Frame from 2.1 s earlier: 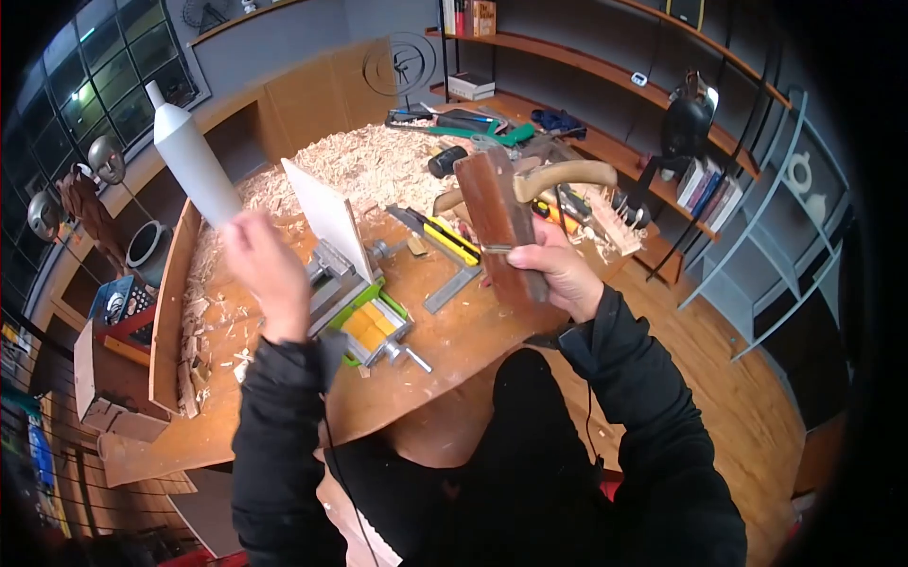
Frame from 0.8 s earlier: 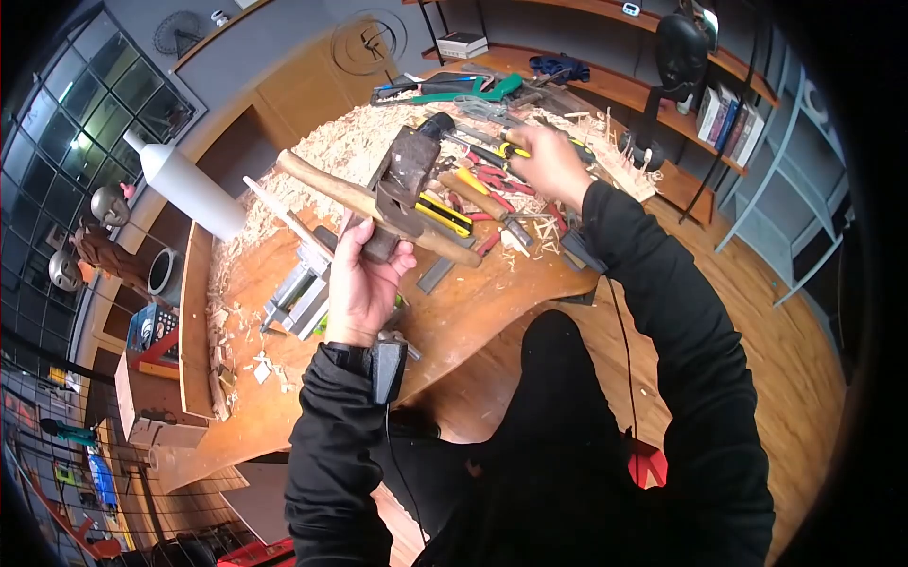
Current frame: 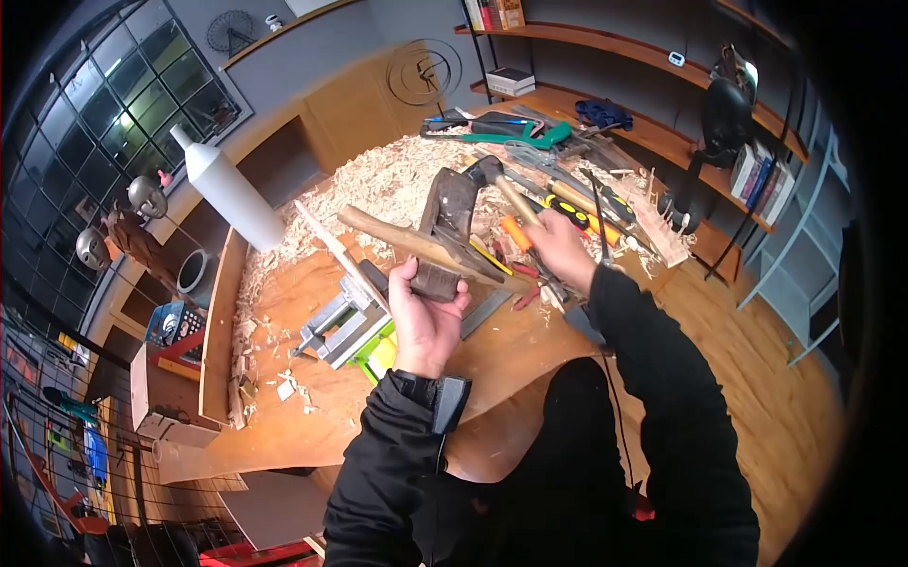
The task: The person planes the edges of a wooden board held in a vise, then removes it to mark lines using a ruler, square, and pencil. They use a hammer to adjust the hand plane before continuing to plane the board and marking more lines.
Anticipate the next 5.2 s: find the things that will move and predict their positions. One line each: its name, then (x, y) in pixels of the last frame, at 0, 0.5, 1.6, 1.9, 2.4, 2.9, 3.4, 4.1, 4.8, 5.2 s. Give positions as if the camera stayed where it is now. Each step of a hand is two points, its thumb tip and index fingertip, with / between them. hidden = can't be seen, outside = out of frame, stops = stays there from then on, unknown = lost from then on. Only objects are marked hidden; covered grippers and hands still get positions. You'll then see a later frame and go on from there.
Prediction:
wooden hand plane with crossbar handle: (445, 234) (449, 228) (447, 232) (458, 228) (507, 253) (516, 266) (517, 281) (457, 267) (442, 277) (440, 272)
claw hammer with wooden handle: (522, 210) (530, 307) (548, 392) (604, 318) (597, 281) (603, 302) (596, 321) (588, 300) (536, 303) (528, 293)
steel plane blade: (468, 255) (467, 277) (472, 281) (499, 286) hidden hidden hidden (520, 308) (502, 305) (493, 303)
left hand: (409, 261)/(434, 252) (403, 262)/(428, 241) (393, 259)/(422, 243) (422, 271)/(438, 238) (496, 320)/(461, 241) (515, 327)/(486, 251) (534, 334)/(505, 278) (489, 288)/(474, 253) (477, 302)/(474, 258) (469, 305)/(468, 257)
right hand: (528, 228)/(528, 225) (522, 320)/(534, 293) (541, 368)/(563, 357) (549, 332)/(562, 342) (541, 322)/(567, 316) (549, 340)/(567, 334) (548, 362)/(570, 353) (541, 341)/(567, 331) (511, 336)/(516, 304) (505, 330)/(506, 293)

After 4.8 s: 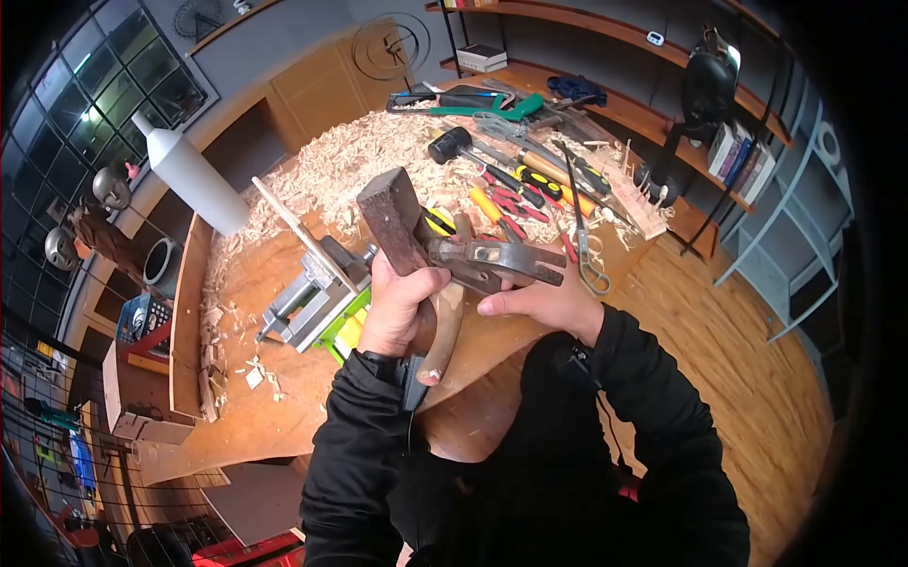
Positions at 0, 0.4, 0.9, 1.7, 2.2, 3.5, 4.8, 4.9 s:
wooden hand plane with crossbar handle: (406, 248) (403, 244) (409, 243) (400, 246) (396, 247) (380, 250) (490, 226) (497, 222)
claw hammer with wooden handle: (508, 272) (496, 263) (491, 246) (523, 183) (482, 206) stops
steel plane blade: (471, 276) (461, 275) (463, 274) (475, 281) (468, 288) (447, 285) hidden hidden
left hand: (443, 274)/(440, 227) (436, 277)/(433, 227) (444, 269)/(451, 243) (423, 264)/(435, 239) (405, 261)/(436, 250) (411, 290)/(426, 238) (503, 287)/(424, 204) (507, 289)/(439, 208)
right hand: (482, 309)/(486, 275) (474, 303)/(475, 263) (474, 297)/(474, 268) (499, 214)/(503, 210) (497, 220)/(495, 208) (452, 315)/(466, 281) (526, 296)/(509, 277) (535, 293)/(513, 277)

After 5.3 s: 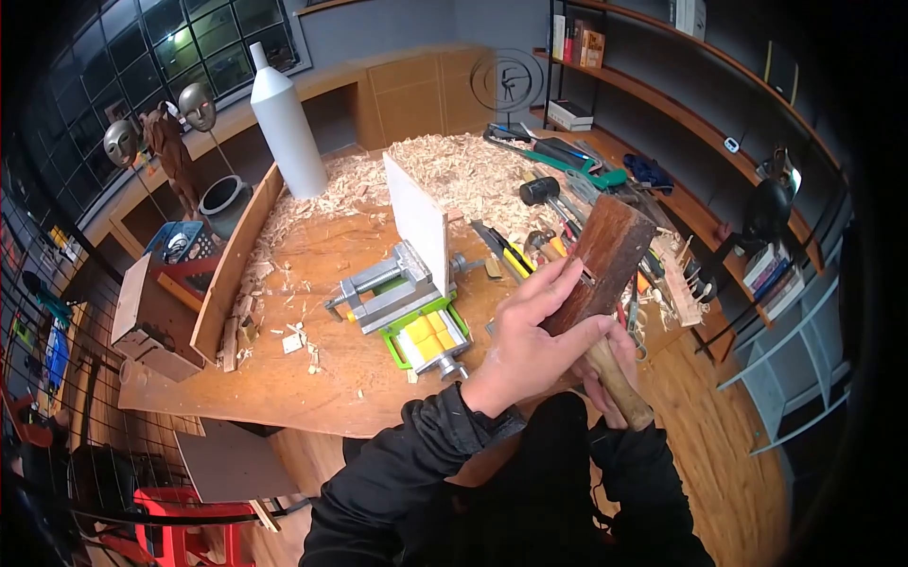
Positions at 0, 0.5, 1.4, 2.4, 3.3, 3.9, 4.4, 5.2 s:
wooden hand plane with crossbar handle: (599, 272) (594, 269) (550, 273) (549, 278) (503, 287) (483, 283) (482, 282) (493, 275)
steel plane blade: hidden hidden (563, 323) (566, 336) (548, 351) (538, 350) (537, 352) (536, 340)
left hand: (601, 328)/(576, 263) (599, 323)/(576, 262) (554, 314)/(536, 261) (548, 328)/(535, 274) (486, 343)/(494, 298) (468, 336)/(477, 282) (449, 343)/(481, 287) (497, 325)/(492, 281)
right hand: (609, 338)/(583, 322) (607, 335)/(582, 320) (571, 340)/(560, 317) (571, 352)/(557, 318) (552, 384)/(560, 354) (541, 381)/(548, 348) (535, 388)/(543, 349) (535, 368)/(546, 346)

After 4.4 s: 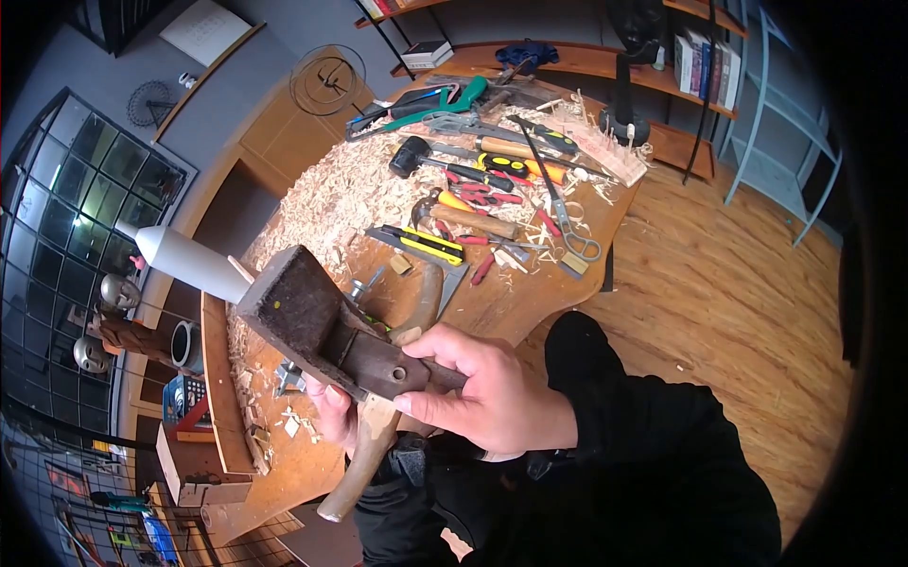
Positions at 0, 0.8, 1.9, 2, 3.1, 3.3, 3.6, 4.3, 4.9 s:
wooden hand plane with crossbar handle: (321, 332) (338, 312) (341, 307) (346, 307) (387, 295) (390, 302) (392, 311) (396, 307) (401, 311)
steel plane blade: (393, 370) (403, 348) (468, 268) (476, 224) hidden hidden hidden hidden hidden
left hand: (318, 403)/(328, 333) (357, 359)/(353, 309) (309, 337)/(344, 288) (304, 337)/(349, 288) (345, 298)/(401, 272) (345, 300)/(401, 277) (349, 300)/(406, 281) (352, 300)/(409, 276) (359, 301)/(414, 279)
right hand: (406, 407)/(405, 360) (415, 377)/(421, 346) (486, 299)/(491, 276) (481, 247)/(489, 230) (393, 280)/(398, 281) (381, 289)/(393, 290) (382, 287)/(392, 287) (404, 288)/(411, 287) (390, 289)/(396, 289)

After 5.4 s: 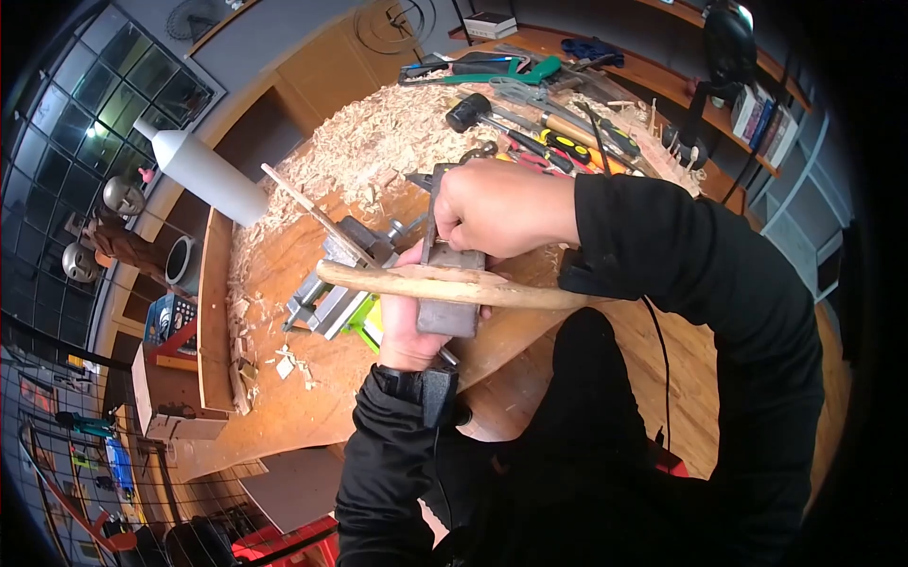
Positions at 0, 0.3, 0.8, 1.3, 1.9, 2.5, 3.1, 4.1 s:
left hand: (410, 244)/(468, 232) (407, 242)/(469, 231) (401, 243)/(472, 234) (408, 243)/(471, 232) (410, 248)/(459, 241) (418, 248)/(454, 237) (421, 250)/(456, 248) (419, 249)/(448, 244)

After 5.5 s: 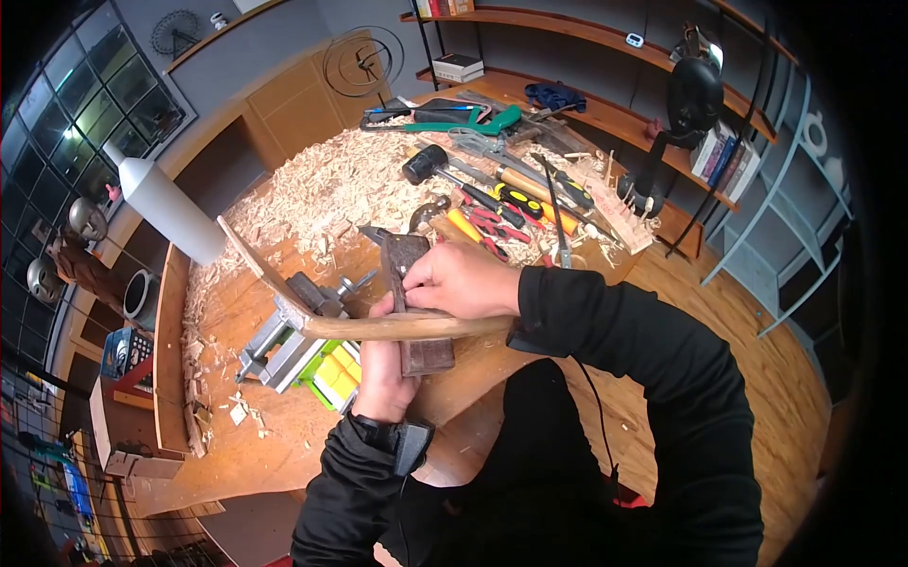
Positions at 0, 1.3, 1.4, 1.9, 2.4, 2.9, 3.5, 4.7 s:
wooden hand plane with crossbar handle: (414, 302) (464, 180) (473, 161) (474, 143) (469, 142) (454, 146) stops
green and silver vise: (301, 344) (301, 344) (301, 344) (301, 344) (301, 344) (301, 344) (311, 363) (318, 357)
thin pale wooden board: (264, 269) (264, 269) (264, 269) (264, 269) (264, 269) (264, 269) (266, 259) (281, 279)
left hand: (380, 297)/(406, 294) (401, 326)/(417, 313) (366, 353)/(378, 338) (298, 379)/(251, 325) (325, 340)/(254, 284) (301, 289)/(248, 235) (281, 286)/(275, 282) (332, 358)/(283, 304)
right hand: (411, 299)/(410, 295) (472, 231)/(475, 178) (476, 206)/(484, 158) (476, 178)/(486, 137) (477, 178)/(481, 132) (402, 190)/(408, 155) (274, 315)/(298, 287) (365, 297)/(380, 309)

